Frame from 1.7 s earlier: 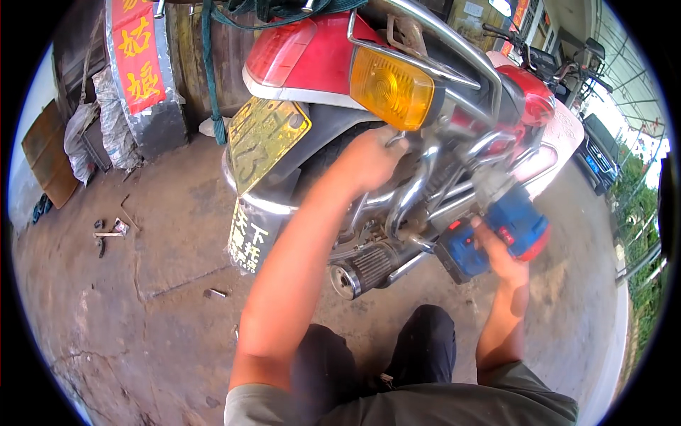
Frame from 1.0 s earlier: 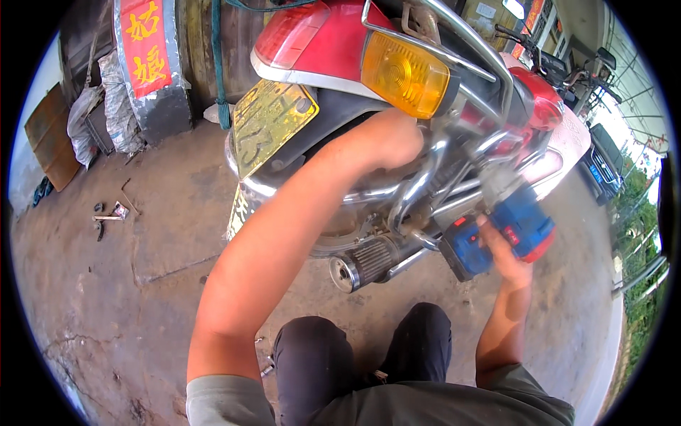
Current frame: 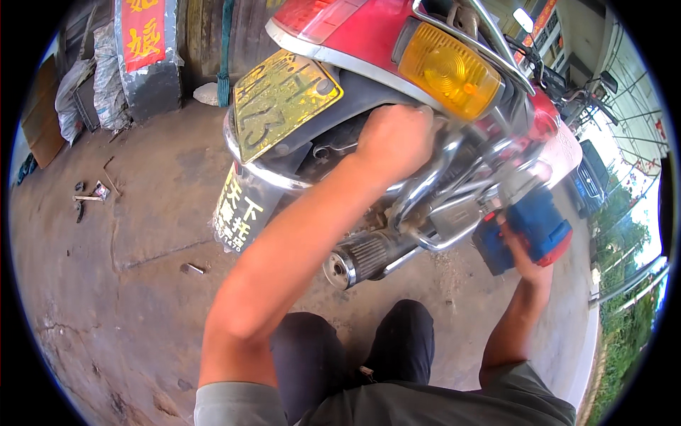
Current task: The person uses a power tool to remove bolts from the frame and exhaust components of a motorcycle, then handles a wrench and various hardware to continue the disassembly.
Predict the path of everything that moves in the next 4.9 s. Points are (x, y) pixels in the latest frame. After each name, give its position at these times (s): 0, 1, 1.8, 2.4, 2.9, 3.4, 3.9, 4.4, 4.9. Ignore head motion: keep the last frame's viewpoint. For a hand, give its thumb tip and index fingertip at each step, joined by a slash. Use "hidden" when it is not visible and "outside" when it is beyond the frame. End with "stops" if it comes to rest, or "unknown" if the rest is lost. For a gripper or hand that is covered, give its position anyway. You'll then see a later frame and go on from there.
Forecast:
blue and red cordless impact wrench: (535, 222) (520, 227) (533, 221) (536, 220) (542, 214) (545, 214) (545, 212) (489, 228) (512, 309)
long offset ring wrench: (340, 149) (338, 152) (360, 163) (357, 162) (358, 163) (357, 164) (357, 165) (386, 196) (421, 235)
dark impact socket: hidden hidden hidden hidden hidden hidden hidden (467, 139) (472, 223)
left hand: (438, 126)/(423, 125) (431, 128)/(416, 127) (437, 121)/(423, 125) (439, 115)/(428, 121) (440, 119)/(427, 124) (437, 117)/(426, 120) (438, 118)/(425, 118) (428, 118)/(411, 122) (395, 233)/(398, 227)
right hand: (504, 225)/(506, 215) (492, 229)/(493, 218) (498, 221)/(502, 203) (499, 219)/(506, 215) (508, 214)/(511, 205) (510, 214)/(513, 205) (510, 215)/(513, 204) (472, 235)/(483, 204) (475, 298)/(495, 278)

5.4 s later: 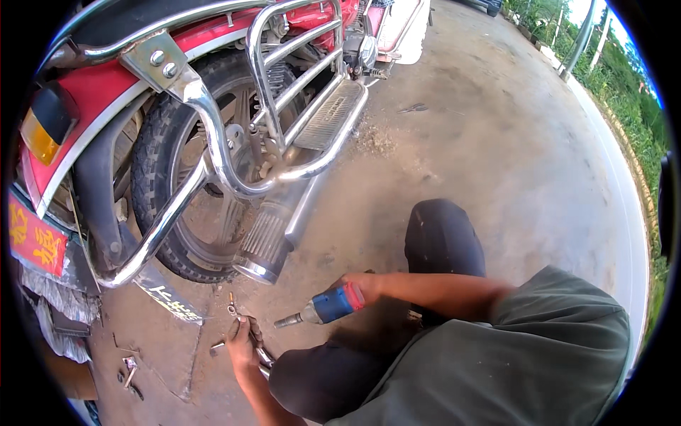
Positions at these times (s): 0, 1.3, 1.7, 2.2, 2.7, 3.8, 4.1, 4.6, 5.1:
blue and red cordless impact wrench: (333, 305) (321, 314) (322, 303) (333, 305) (401, 234) (407, 212) (433, 179) (425, 139) (425, 115)
long offset ring wrench: (242, 323) (287, 355) (289, 352) (293, 348) (298, 347) (288, 305) hidden hidden hidden
dark impact socket: (286, 321) (263, 310) (262, 311) (299, 357) (321, 346) hidden hidden hidden hidden
shiny chrome deep socket: (261, 370) (261, 370) (261, 370) (261, 370) (261, 370) (336, 294) (383, 193) (396, 105) (382, 104)
left hand: (239, 317)/(251, 325) (289, 350)/(286, 355) (265, 317)/(266, 308) (308, 351)/(314, 354) (321, 351)/(318, 354) (347, 293)/(329, 288) (395, 196)/(375, 187) (407, 108)/(391, 98) (393, 109)/(379, 101)
right hand: (347, 315)/(330, 305) (344, 317)/(313, 297) (336, 314)/(310, 306) (346, 320)/(339, 311) (398, 254)/(388, 247) (415, 229)/(387, 214) (438, 193)/(415, 183) (427, 154)/(413, 142) (425, 131)/(412, 118)

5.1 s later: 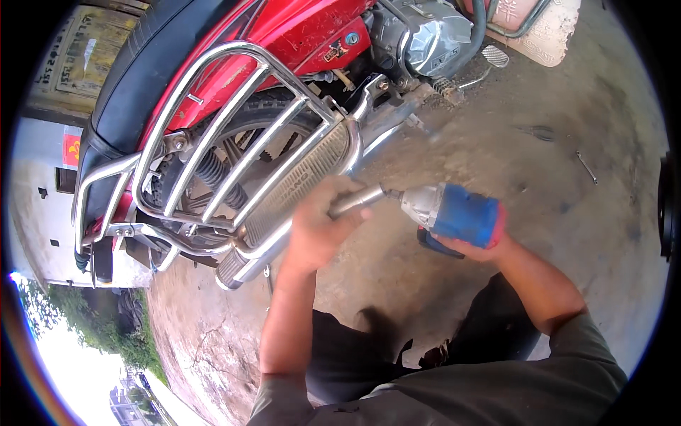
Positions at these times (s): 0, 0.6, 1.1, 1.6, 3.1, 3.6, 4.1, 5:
blue and red cordless impact wrench: (460, 214) (469, 221) (458, 154) (445, 144) (439, 147) stops
shiny chrome deep socket: (360, 199) (379, 197) (403, 105) (394, 100) stops
left hand: (368, 215)/(360, 192) (392, 208)/(380, 180) (346, 193)/(309, 134) stops
right hand: (437, 242)/(428, 214) (431, 253)/(424, 224) (434, 169)/(440, 158) (424, 165)/(427, 155) (423, 169)/(436, 141) (442, 147)/(437, 140) (441, 152)/(438, 141) (433, 153)/(428, 144)

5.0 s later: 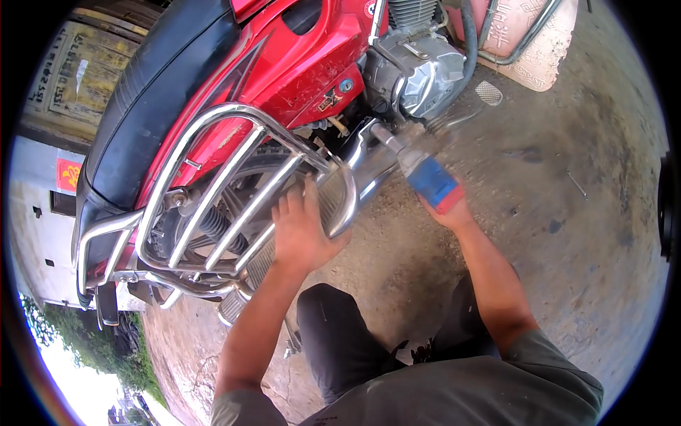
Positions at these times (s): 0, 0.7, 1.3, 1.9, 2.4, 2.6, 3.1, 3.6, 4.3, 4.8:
blue and red cordless impact wrench: (431, 181) (431, 181) (430, 181) (425, 177) (428, 177) (425, 179) (424, 181) (461, 191) (366, 306) (378, 325)
shiny chrome deep socket: (385, 137) (385, 137) (384, 139) (385, 136) (386, 137) (382, 138) (388, 137) (414, 151) (322, 320) hidden
left hand: (343, 233)/(307, 176) (342, 233)/(306, 175) (342, 233)/(306, 177) (342, 232)/(306, 177) (343, 231)/(307, 176) (342, 233)/(304, 178) (343, 229)/(306, 175) (344, 233)/(307, 177) (356, 240)/(343, 207) (378, 342)/(368, 311)
right hand: (426, 189)/(421, 180) (423, 191)/(425, 175) (418, 195)/(421, 180) (414, 200)/(424, 175) (416, 197)/(421, 176) (415, 195)/(418, 177) (419, 190)/(416, 170) (439, 202)/(443, 194) (382, 313)/(376, 305) (401, 328)/(388, 315)

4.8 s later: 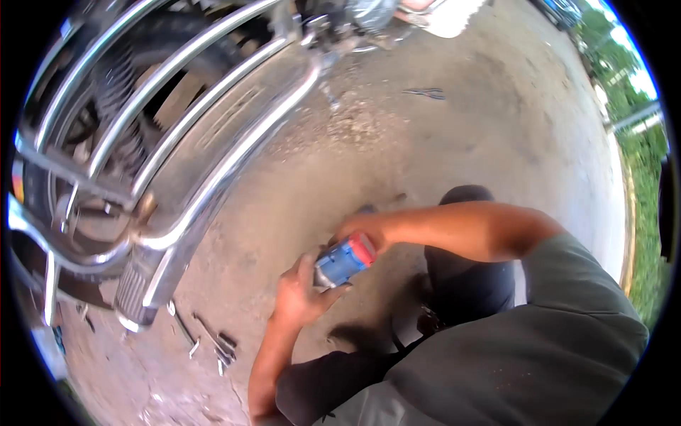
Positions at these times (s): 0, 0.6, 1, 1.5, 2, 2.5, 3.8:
blue and red cordless impact wrench: (343, 262) (243, 376) (233, 385) (231, 390) (233, 379) stops
left hand: (347, 288)/(323, 248) (260, 387)/(232, 383) (250, 398)/(218, 388) (248, 403)/(213, 394) (237, 394)/(210, 383) (232, 340)/(208, 339) (394, 199)/(377, 209)
right hand: (362, 268)/(339, 258) (351, 271)/(329, 253) (348, 269)/(333, 250) (347, 266)/(334, 247) (375, 206)/(363, 183) (490, 136)/(488, 125) (408, 154)/(401, 154)

